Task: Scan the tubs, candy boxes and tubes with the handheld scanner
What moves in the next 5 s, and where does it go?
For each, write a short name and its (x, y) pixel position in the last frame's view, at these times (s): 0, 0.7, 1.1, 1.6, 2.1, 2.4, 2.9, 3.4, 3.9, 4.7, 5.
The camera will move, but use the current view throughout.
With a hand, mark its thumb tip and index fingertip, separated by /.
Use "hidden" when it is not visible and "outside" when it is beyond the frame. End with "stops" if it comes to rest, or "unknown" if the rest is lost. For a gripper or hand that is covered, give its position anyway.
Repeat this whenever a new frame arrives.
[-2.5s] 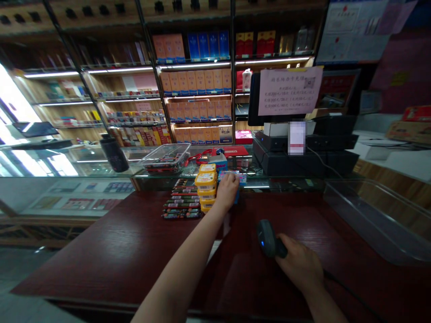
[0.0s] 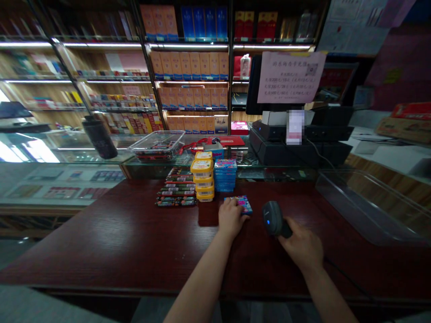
black handheld barcode scanner: (274, 219) (277, 218) (278, 217) (277, 219) (277, 220) (276, 221) (267, 222) (262, 222) (269, 220) (281, 223) (280, 222)
blue and pink candy box: (240, 205) (255, 188) (261, 184) (260, 185) (260, 185) (260, 185) (260, 185) (260, 185) (260, 185) hidden hidden
blue and pink candy box: (226, 164) (226, 164) (226, 164) (226, 164) (226, 166) (237, 188) (225, 195) (225, 195) (227, 196) (258, 182) (260, 182)
left hand: (248, 218)/(244, 211) (251, 195)/(251, 194) (254, 190)/(257, 191) (227, 174)/(230, 163) (234, 172)/(235, 174) (233, 191)/(229, 193) (231, 205)/(224, 197) (231, 204)/(224, 196) (227, 204)/(224, 200) (254, 192)/(255, 193) (259, 190)/(261, 188)
right hand: (281, 230)/(282, 222) (285, 229)/(284, 221) (286, 229)/(285, 220) (285, 229)/(284, 223) (284, 230)/(283, 223) (284, 230)/(282, 224) (266, 235)/(268, 225) (259, 237)/(260, 227) (277, 231)/(276, 222) (287, 231)/(288, 221) (288, 230)/(288, 220)

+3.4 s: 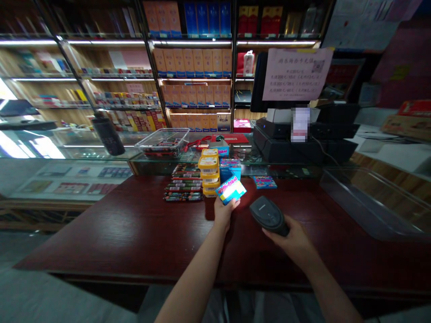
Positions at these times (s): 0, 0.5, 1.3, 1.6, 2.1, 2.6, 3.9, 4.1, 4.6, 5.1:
black handheld barcode scanner: (268, 215) (274, 214) (285, 217) (285, 215) (280, 216) (280, 215) (280, 216) (281, 218) (276, 218) (273, 219)
blue and pink candy box: (231, 190) (233, 191) (263, 178) stops
blue and pink candy box: (230, 163) (230, 163) (230, 163) (230, 163) (230, 163) (230, 163) (238, 169) (242, 176) (234, 189) (234, 188)
left hand: (237, 198)/(230, 191) (233, 198)/(229, 195) (259, 188)/(260, 188) (264, 186)/(266, 184) (257, 186)/(256, 182) (257, 184)/(260, 182) (243, 177)/(248, 170) (238, 182)/(237, 181) (232, 193)/(227, 191) (232, 194)/(227, 191)
right hand: (266, 229)/(266, 219) (282, 224)/(281, 215) (292, 224)/(293, 215) (293, 223)/(293, 214) (290, 224)/(286, 218) (291, 225)/(287, 218) (290, 225)/(287, 219) (291, 225)/(287, 220) (277, 230)/(277, 221) (270, 233)/(271, 226)

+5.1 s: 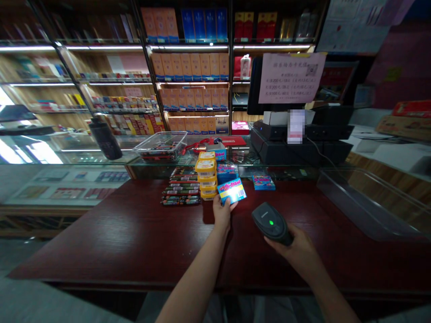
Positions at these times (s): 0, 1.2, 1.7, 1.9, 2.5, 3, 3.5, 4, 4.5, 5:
black handheld barcode scanner: (270, 222) (278, 224) (277, 223) (278, 223) (278, 222) (278, 224) (279, 223) (278, 221) stops
blue and pink candy box: (232, 191) (261, 179) stops
blue and pink candy box: (228, 169) (228, 169) (228, 169) (228, 169) (228, 169) (228, 169) (241, 177) (230, 190) stops
left hand: (230, 197)/(225, 194) (252, 186)/(259, 181) (264, 183)/(267, 181) (259, 188)/(260, 182) (255, 183)/(259, 181) (238, 178)/(236, 170) (236, 182)/(239, 179) (227, 194)/(224, 193) (227, 195)/(223, 192) (231, 194)/(225, 193)
right hand: (268, 236)/(269, 229) (292, 232)/(285, 224) (291, 231)/(283, 225) (291, 231)/(283, 225) (292, 230)/(285, 224) (293, 233)/(286, 225) (293, 234)/(286, 224) (277, 235)/(278, 226) (272, 237)/(274, 233) (287, 232)/(286, 225)

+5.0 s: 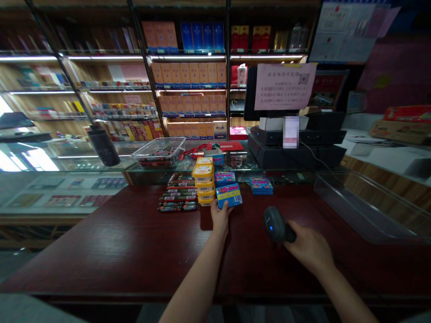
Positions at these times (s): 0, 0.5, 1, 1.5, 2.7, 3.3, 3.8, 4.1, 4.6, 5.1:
blue and pink candy box: (229, 196) (235, 190) (260, 178) stops
blue and pink candy box: (225, 176) (225, 176) (225, 176) (225, 176) (229, 178) (230, 194) stops
left hand: (228, 200)/(223, 199) (235, 196)/(229, 192) (262, 184)/(266, 183) (254, 188)/(255, 184) (231, 182)/(233, 181) (230, 201)/(226, 198) (231, 202)/(227, 200) (231, 202)/(228, 199) (231, 201)/(227, 200) (235, 201)/(227, 198)
right hand: (285, 238)/(284, 231) (289, 239)/(282, 230) (291, 238)/(282, 231) (289, 237)/(283, 231) (290, 239)/(283, 232) (287, 239)/(283, 230) (273, 244)/(274, 237) (273, 244)/(274, 238) (286, 239)/(285, 233) (293, 240)/(287, 231)

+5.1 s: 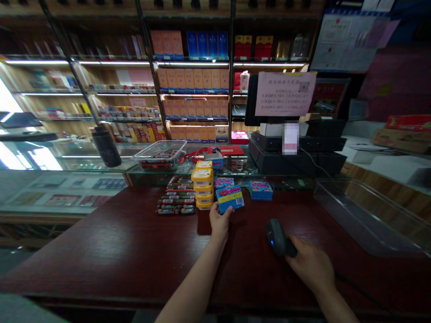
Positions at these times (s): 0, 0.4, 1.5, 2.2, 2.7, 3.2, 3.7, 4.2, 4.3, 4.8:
blue and pink candy box: (230, 199) (239, 184) (260, 183) stops
blue and pink candy box: (224, 182) (224, 182) (224, 182) (224, 182) (229, 184) (236, 197) (227, 200) stops
left hand: (232, 206)/(225, 203) (239, 189)/(237, 187) (255, 189)/(256, 188) (240, 195)/(239, 183) (229, 191)/(231, 188) (232, 201)/(231, 200) (224, 206)/(223, 204) stops
right hand: (291, 248)/(285, 239) (290, 249)/(283, 239) (290, 246)/(283, 239) (290, 248)/(283, 239) (290, 248)/(284, 239) (289, 248)/(283, 239) (272, 244)/(270, 237) (264, 247)/(265, 241) (264, 247)/(265, 242) (288, 248)/(281, 237)

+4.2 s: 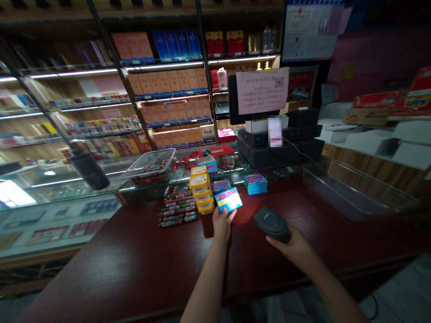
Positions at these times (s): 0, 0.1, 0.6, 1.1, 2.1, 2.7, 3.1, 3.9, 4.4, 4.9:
blue and pink candy box: (228, 200) (228, 200) (229, 200) (240, 179) (254, 175) stops
blue and pink candy box: (221, 185) (221, 185) (221, 185) (221, 185) (221, 185) (221, 185) (221, 185) (226, 201) stops
left hand: (227, 206)/(225, 203) (227, 206)/(225, 203) (225, 204)/(224, 204) (238, 190)/(235, 189) (249, 183)/(247, 180) (243, 187)/(242, 181) (233, 198)/(229, 189) (225, 206)/(223, 207) (228, 207)/(225, 206) (229, 206)/(226, 205)
right hand: (268, 236)/(268, 231) (269, 236)/(268, 231) (288, 232)/(281, 223) (288, 237)/(278, 223) (289, 234)/(277, 224) (289, 234)/(279, 223) (290, 235)/(280, 224) (289, 236)/(281, 227) (272, 239)/(273, 233) (271, 242)/(271, 235)

